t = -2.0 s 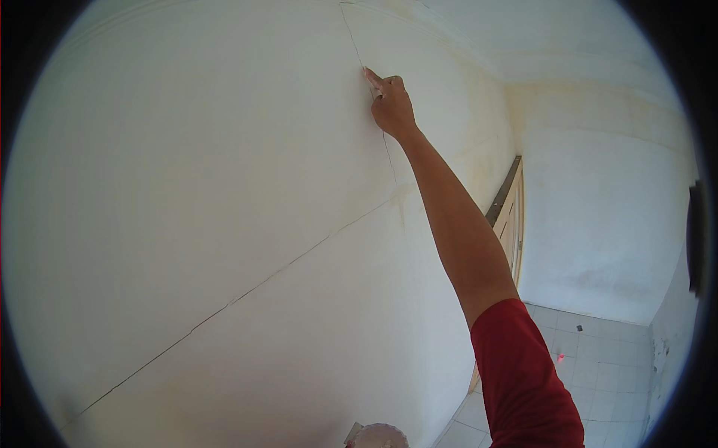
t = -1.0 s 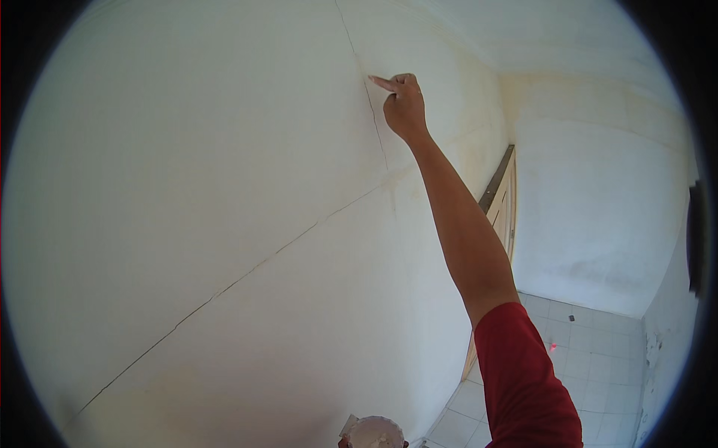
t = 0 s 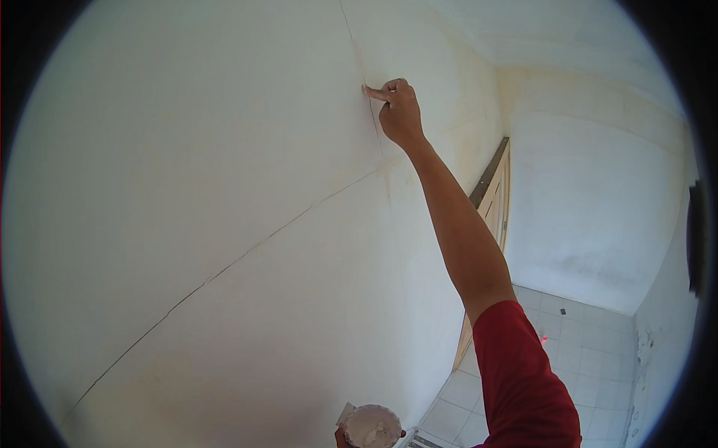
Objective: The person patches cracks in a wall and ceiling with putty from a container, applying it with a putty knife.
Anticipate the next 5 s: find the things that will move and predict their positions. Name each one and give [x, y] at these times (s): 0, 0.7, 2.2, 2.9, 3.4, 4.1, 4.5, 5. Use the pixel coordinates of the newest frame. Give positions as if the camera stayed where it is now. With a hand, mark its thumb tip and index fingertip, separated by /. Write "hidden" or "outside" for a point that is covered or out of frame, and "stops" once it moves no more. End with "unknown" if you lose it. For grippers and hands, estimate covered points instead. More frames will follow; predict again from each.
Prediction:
right hand: [395, 105]/[367, 85] [400, 98]/[375, 77] [407, 112]/[374, 87] [396, 114]/[381, 93] [396, 113]/[377, 89] [400, 137]/[376, 113] [402, 130]/[378, 107] [366, 61]/[366, 46]

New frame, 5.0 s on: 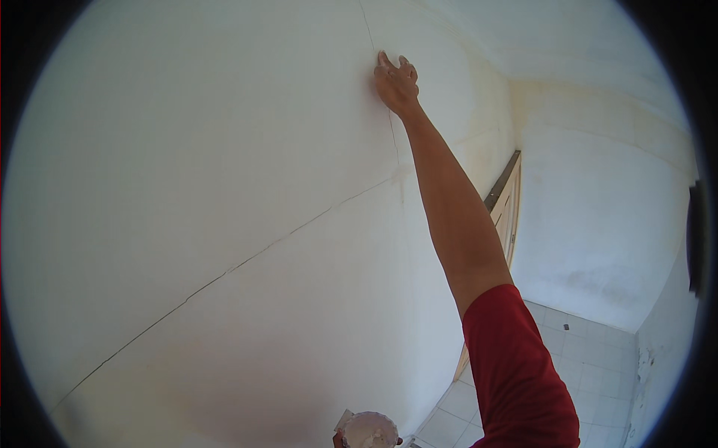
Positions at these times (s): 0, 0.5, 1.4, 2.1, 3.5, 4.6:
round putty container: [370, 431] [370, 434] [371, 436] [372, 439] [372, 444] outside
metal putty knife: [343, 420] [343, 423] [345, 425] [346, 427] [345, 432] [345, 435]
left hand: [338, 429]/[360, 418] [339, 431]/[363, 420] [341, 436]/[361, 422] [340, 437]/[362, 425] [343, 445]/[364, 430] [340, 444]/[375, 434]
right hand: [378, 69]/[378, 54] [392, 81]/[386, 61] [389, 78]/[380, 62] [395, 84]/[390, 64] [410, 94]/[405, 73] [396, 122]/[386, 99]

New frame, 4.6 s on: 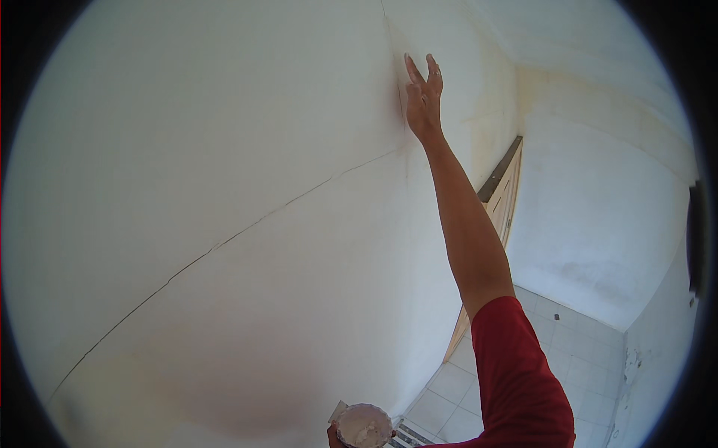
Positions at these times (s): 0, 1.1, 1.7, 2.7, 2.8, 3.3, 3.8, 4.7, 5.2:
right hand: [406, 85]/[397, 63] [406, 83]/[402, 59] [404, 87]/[402, 67] [436, 115]/[441, 106] [442, 165]/[445, 152] outside/[385, 436] outside/[382, 444] [445, 217]/[421, 202] [435, 95]/[433, 78]

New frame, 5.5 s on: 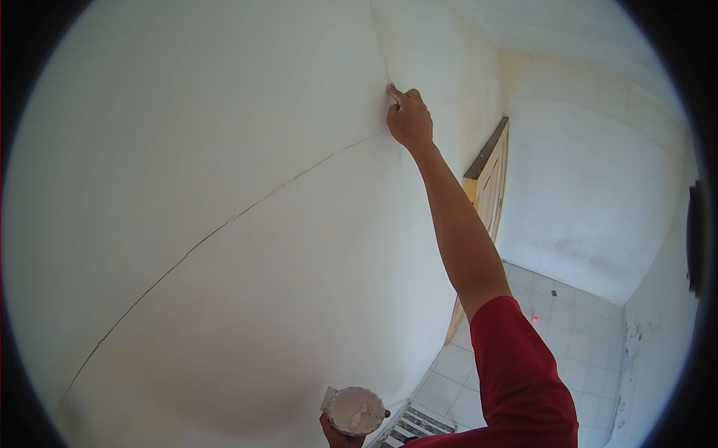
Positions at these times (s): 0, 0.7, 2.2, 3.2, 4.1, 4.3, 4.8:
left hand: [322, 409]/[357, 394] [325, 409]/[356, 394] [326, 411]/[357, 395] [328, 413]/[360, 395] [336, 419]/[362, 404] stops
right hand: [399, 107]/[391, 86] [404, 101]/[392, 84] [384, 141]/[365, 122] [402, 314]/[378, 302] [375, 444]/[371, 433] [383, 435]/[373, 424] [382, 437]/[371, 430]

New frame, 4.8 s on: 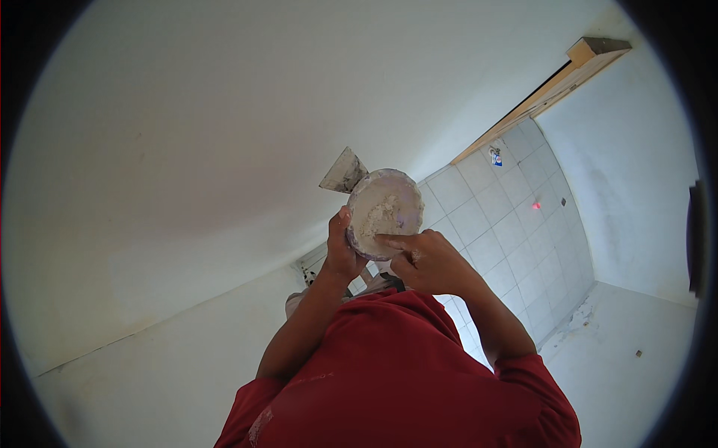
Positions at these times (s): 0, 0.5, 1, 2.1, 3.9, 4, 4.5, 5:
round putty container: [385, 214] [386, 221] [383, 215] [378, 212] [369, 209] [367, 209] stops
metal putty knife: [344, 172] [347, 178] [344, 174] [345, 177] [337, 176] [334, 176] stops
left hand: [339, 207]/[374, 194] [344, 214]/[377, 200] [333, 203]/[376, 188] [329, 200]/[375, 181] [323, 197]/[368, 178] [322, 198]/[367, 178] [318, 196]/[364, 178] [317, 196]/[361, 176]
right hand: [395, 260]/[381, 241] [397, 260]/[381, 247] [454, 181]/[419, 173] unknown

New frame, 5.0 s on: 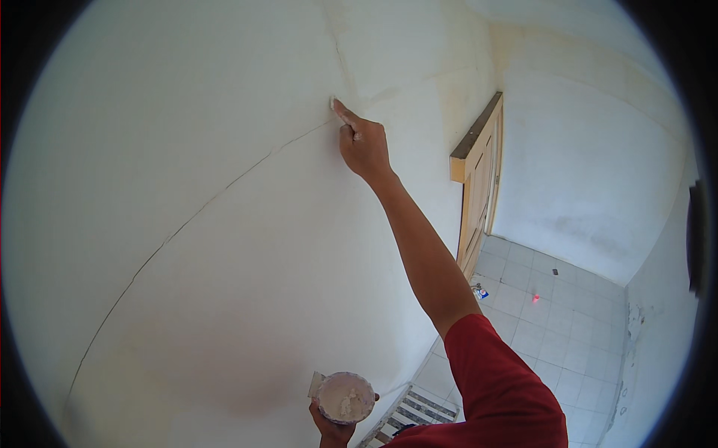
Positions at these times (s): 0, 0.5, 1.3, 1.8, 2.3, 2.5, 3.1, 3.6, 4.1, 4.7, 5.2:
right hand: [348, 127]/[337, 101] [365, 123]/[361, 97] [345, 111]/[333, 84] [347, 100]/[340, 74] [346, 97]/[345, 72] [371, 98]/[373, 78] [371, 106]/[364, 80] [366, 125]/[362, 96] [375, 117]/[374, 97] [356, 136]/[365, 111] [366, 118]/[386, 101]

